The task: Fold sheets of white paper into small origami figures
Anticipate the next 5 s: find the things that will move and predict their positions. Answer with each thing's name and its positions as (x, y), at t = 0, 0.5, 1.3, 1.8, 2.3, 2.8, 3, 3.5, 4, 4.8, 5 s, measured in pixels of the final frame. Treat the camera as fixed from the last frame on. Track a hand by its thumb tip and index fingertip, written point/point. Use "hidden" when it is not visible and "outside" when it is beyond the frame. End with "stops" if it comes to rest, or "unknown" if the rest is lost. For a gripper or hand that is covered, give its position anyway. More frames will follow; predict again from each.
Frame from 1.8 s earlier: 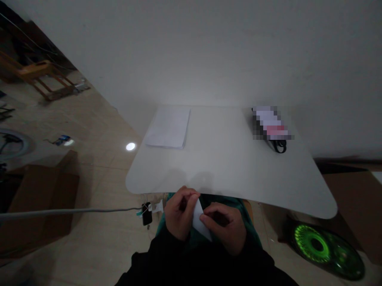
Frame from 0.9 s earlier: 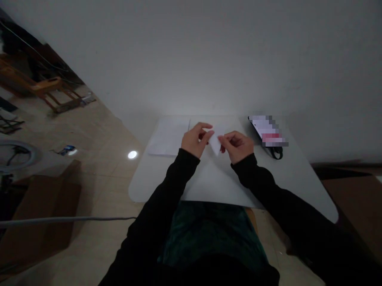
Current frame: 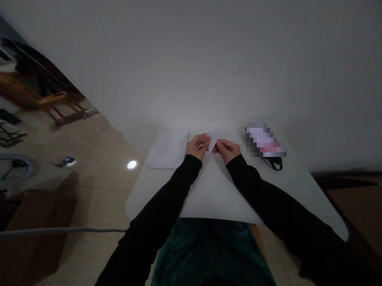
folded white paper: (213, 140) (212, 140) (214, 142) (213, 146) (213, 148) (210, 141) (212, 142) (215, 145) stops
left hand: (211, 141)/(208, 140) (217, 149)/(213, 133) (218, 148)/(217, 137) (213, 148)/(215, 139) (210, 146)/(215, 140) (215, 148)/(208, 134) (217, 151)/(212, 132) (217, 148)/(208, 131) (217, 147)/(213, 138) stops

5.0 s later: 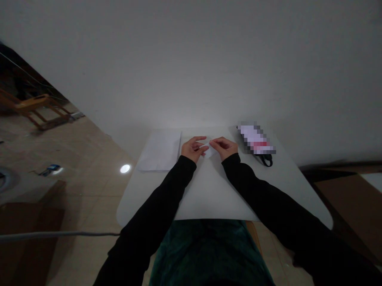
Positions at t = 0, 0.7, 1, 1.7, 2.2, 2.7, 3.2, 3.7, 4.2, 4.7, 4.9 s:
folded white paper: (209, 147) (207, 140) (207, 138) (209, 159) (207, 165) (207, 167) stops
left hand: (210, 147)/(206, 138) (203, 139)/(200, 140) (207, 144)/(200, 135) (207, 158)/(206, 157) (203, 164)/(204, 165) (208, 176)/(205, 166) (204, 169)/(206, 168) (202, 164)/(203, 165) (204, 165)/(206, 162) stops
right hand: (210, 142)/(212, 143) (206, 144)/(208, 151) (212, 140)/(211, 142) (212, 163)/(214, 160) (212, 170)/(209, 162) (213, 171)/(210, 165) (214, 168)/(212, 168) (213, 163)/(214, 166) stops

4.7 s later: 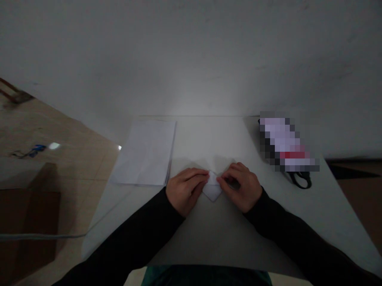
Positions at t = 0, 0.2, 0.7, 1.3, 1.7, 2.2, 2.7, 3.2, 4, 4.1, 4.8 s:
folded white paper: (212, 188) (212, 188) (214, 188) (213, 185) (213, 186) (213, 185) (213, 190) (217, 193) (221, 199) (221, 198) (219, 193)
left hand: (207, 182)/(211, 179) (207, 181)/(212, 180) (208, 186)/(214, 181) (211, 190)/(212, 172) (209, 194)/(209, 191) (215, 198)/(208, 189) (216, 202)/(207, 188) (221, 209)/(214, 178) (214, 198)/(221, 195) (215, 199)/(222, 195) (215, 198)/(216, 195)
right hand: (220, 178)/(224, 185) (219, 178)/(224, 185) (220, 179)/(221, 180) (222, 184)/(222, 184) (222, 189)/(219, 192) (217, 196)/(218, 187) (218, 192)/(218, 176) (215, 199)/(223, 187) (226, 201)/(221, 198) (227, 201)/(222, 198) (234, 204)/(226, 204)

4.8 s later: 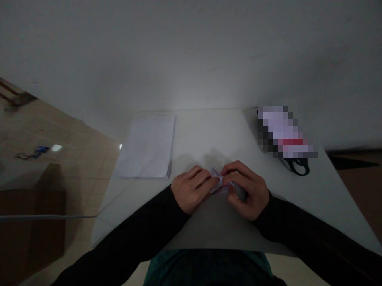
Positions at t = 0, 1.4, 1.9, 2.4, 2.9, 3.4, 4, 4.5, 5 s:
folded white paper: (219, 181) (222, 184) (223, 184) (220, 181) (211, 185) (211, 183) (207, 182) (207, 173) (214, 175)
left hand: (215, 186)/(216, 183) (225, 183)/(219, 182) (224, 182)/(220, 184) (215, 185)/(220, 177) (209, 194)/(206, 194) (203, 188)/(204, 193) (202, 165)/(210, 160) (192, 156)/(204, 147) (197, 158)/(221, 146)
right hand: (233, 191)/(225, 190) (227, 184)/(225, 186) (231, 183)/(228, 190) (231, 176)/(224, 177) (220, 184)/(214, 186) (216, 182)/(215, 188) (206, 180)/(208, 187) (209, 176)/(203, 180) (211, 174)/(206, 173)

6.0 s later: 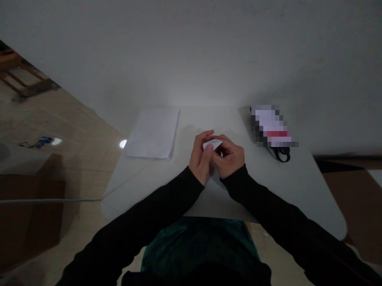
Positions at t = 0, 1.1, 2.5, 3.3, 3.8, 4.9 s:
folded white paper: (213, 145) (207, 155) (214, 153) (212, 145) (211, 141) (212, 147)
left hand: (212, 146)/(215, 134) (206, 140)/(211, 142) (213, 142)/(214, 146) (210, 145)/(204, 149) (212, 150)/(212, 146) (212, 142)/(211, 149)
right hand: (211, 153)/(207, 149) (208, 148)/(215, 158) (218, 138)/(219, 143) (214, 142)/(219, 152) (215, 141)/(218, 149) (215, 142)/(217, 149)

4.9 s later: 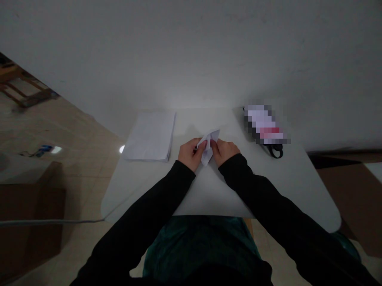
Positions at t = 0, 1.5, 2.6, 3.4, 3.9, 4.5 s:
folded white paper: (208, 147) (208, 134) (211, 146) (209, 147) (206, 143) (208, 136)
left hand: (206, 142)/(207, 149) (204, 132)/(204, 140) (209, 134)/(209, 133) (209, 139)/(208, 136) (203, 132)/(205, 137) (212, 142)/(210, 140)
right hand: (210, 142)/(213, 149) (215, 130)/(214, 137) (215, 134)/(214, 133) (214, 137)/(210, 137) (209, 139)/(209, 136) (214, 136)/(217, 145)

